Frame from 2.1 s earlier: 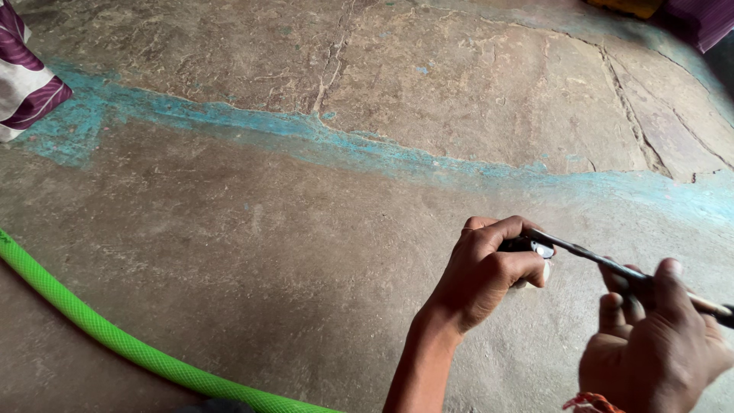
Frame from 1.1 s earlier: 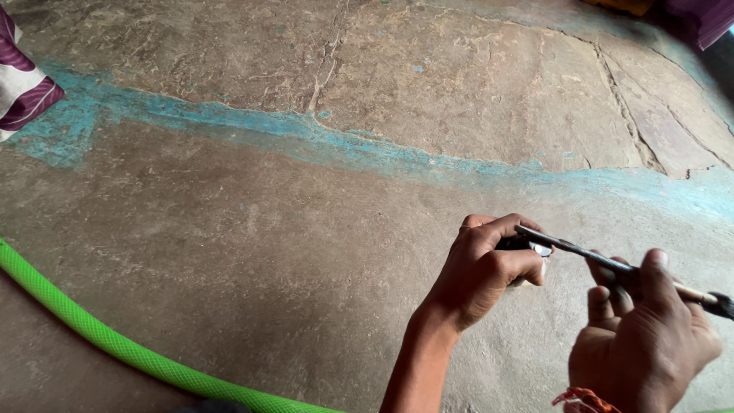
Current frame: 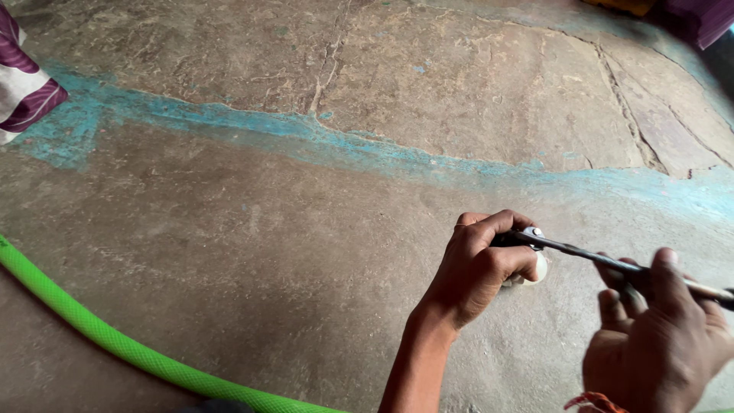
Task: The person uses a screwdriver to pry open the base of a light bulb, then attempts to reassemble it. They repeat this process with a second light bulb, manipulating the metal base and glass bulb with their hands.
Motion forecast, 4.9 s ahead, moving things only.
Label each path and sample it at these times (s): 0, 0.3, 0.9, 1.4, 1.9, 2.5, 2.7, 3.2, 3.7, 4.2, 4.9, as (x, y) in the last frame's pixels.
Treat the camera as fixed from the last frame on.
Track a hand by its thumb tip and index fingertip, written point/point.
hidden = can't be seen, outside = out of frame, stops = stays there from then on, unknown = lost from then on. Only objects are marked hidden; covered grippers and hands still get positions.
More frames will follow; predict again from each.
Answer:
long screwdriver with black handle: (665, 279) (667, 281) (693, 303) (691, 299) (669, 287) (680, 289) (654, 277) (670, 282) (677, 286) (696, 310) (671, 288)
dark bulb with metal base: (516, 241) (510, 240) (488, 237) (495, 240) (509, 253) (501, 236) (504, 238) (504, 237) (501, 237) (481, 238) (494, 239)
left hand: (533, 267)/(536, 256) (526, 261)/(531, 252) (522, 225)/(520, 248) (503, 202)/(504, 252) (542, 233)/(537, 259) (522, 259)/(523, 244) (516, 262)/(525, 238) (521, 259)/(523, 238) (523, 253)/(524, 246) (504, 218)/(505, 243) (524, 224)/(524, 244)
right hand: (673, 251)/(672, 268) (675, 258)/(671, 270) (703, 282)/(690, 294) (698, 278)/(684, 289) (675, 260)/(673, 274) (693, 265)/(691, 280) (661, 251)/(663, 267) (681, 257)/(685, 277) (694, 261)/(695, 276) (706, 289)/(693, 296) (682, 268)/(693, 284)

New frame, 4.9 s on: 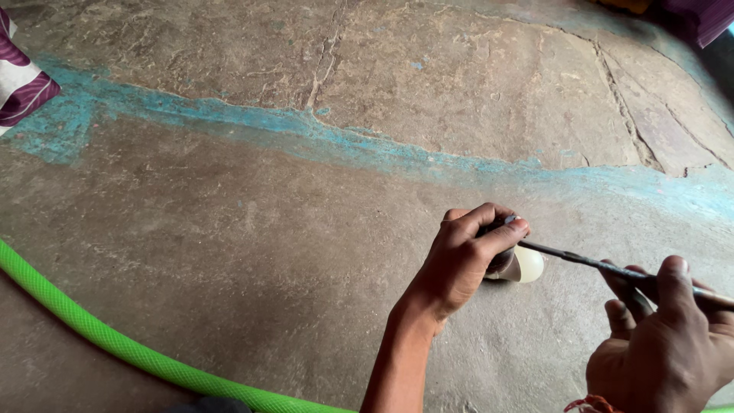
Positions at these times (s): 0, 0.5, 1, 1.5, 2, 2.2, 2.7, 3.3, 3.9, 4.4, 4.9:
long screwdriver with black handle: (671, 287) (684, 287) (652, 274) (701, 308) (670, 298) (656, 295) (691, 324) (613, 271) (594, 270) (584, 283) (547, 297)
dark bulb with metal base: (494, 237) (504, 240) (510, 247) (484, 232) (505, 254) (512, 262) (488, 264) (441, 279) (432, 291) (429, 289) (426, 293)
left hand: (524, 222)/(524, 242) (539, 249)/(530, 251) (546, 264)/(534, 254) (512, 228)/(509, 246) (545, 287)/(532, 266) (551, 292)/(537, 280) (501, 227)/(496, 266) (449, 230)/(452, 264) (431, 257)/(436, 292) (428, 254)/(432, 291) (427, 262)/(433, 293)
right hand: (682, 266)/(693, 283) (695, 265)/(702, 283) (662, 253)/(662, 271) (718, 295)/(700, 304) (680, 271)/(662, 280) (665, 276)/(645, 285) (707, 305)/(687, 304) (561, 270)/(565, 267) (551, 264)/(555, 258) (561, 269)/(565, 267) (542, 290)/(542, 281)

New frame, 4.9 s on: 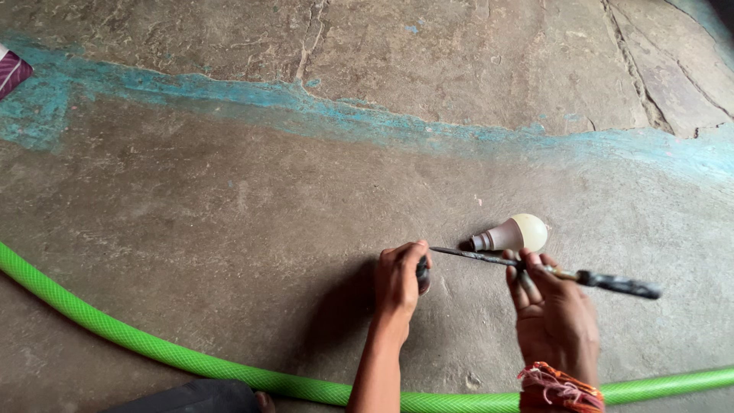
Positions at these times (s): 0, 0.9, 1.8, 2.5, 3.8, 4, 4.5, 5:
long screwdriver with black handle: (545, 270) (484, 299) (489, 295) stops
left hand: (421, 239)/(428, 271) (400, 253)/(414, 261) (408, 247)/(423, 255) (414, 245)/(426, 255) (429, 240)/(433, 261) (422, 250)/(433, 261) stops
right hand: (540, 263)/(539, 254) (465, 280)/(466, 286) (469, 274)/(457, 282) (470, 273)/(453, 284) stops

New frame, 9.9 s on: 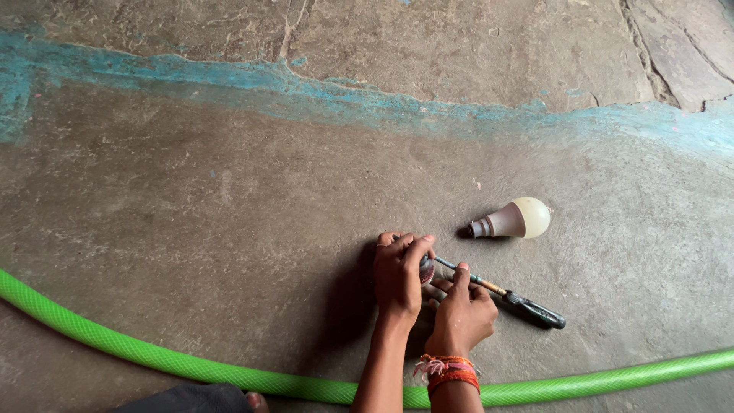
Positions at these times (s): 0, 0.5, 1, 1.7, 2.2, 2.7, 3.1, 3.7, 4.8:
long screwdriver with black handle: (491, 287) (491, 286) (490, 286) (490, 285) (490, 285) (490, 285) (491, 284) (489, 286) (508, 255)
left hand: (425, 236)/(429, 257) (415, 249)/(431, 257) (426, 242)/(433, 256) (421, 244)/(431, 255) (424, 238)/(430, 258) (421, 235)/(430, 257) (411, 235)/(430, 256) (425, 244)/(431, 256) (424, 219)/(429, 245)
right hand: (466, 262)/(450, 276) (465, 262)/(448, 278) (464, 263)/(448, 277) (464, 263)/(447, 276) (464, 262)/(447, 276) (465, 263)/(447, 276) (466, 262)/(448, 275) (464, 261)/(447, 276) (509, 249)/(493, 251)

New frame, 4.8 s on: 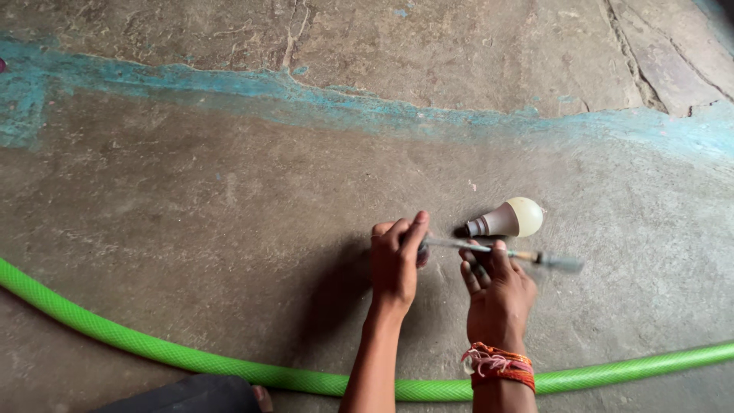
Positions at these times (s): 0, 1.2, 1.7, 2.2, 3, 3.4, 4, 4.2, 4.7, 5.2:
long screwdriver with black handle: (501, 250) (560, 246) (549, 238) (558, 238) (572, 241) (549, 232) (561, 237) (562, 238) (544, 230) (574, 244)
dark bulb with metal base: (420, 249) (432, 235) (437, 234) (436, 233) (443, 234) (442, 234) (448, 236) (449, 236) (455, 238) (444, 233)
left hand: (419, 215)/(426, 241) (445, 209)/(438, 242) (458, 210)/(446, 242) (460, 211)/(448, 239) (448, 205)/(446, 240) (462, 207)/(452, 242) (477, 234)/(464, 239) (483, 247)/(460, 240) (485, 243)/(465, 245) (467, 220)/(460, 233)
right hand: (502, 245)/(487, 247) (550, 231)/(535, 228) (539, 227)/(527, 226) (546, 224)/(534, 223) (557, 226)/(544, 228) (538, 220)/(527, 220) (554, 226)/(540, 228) (551, 226)/(539, 227) (536, 222)/(523, 221) (567, 231)/(556, 237)

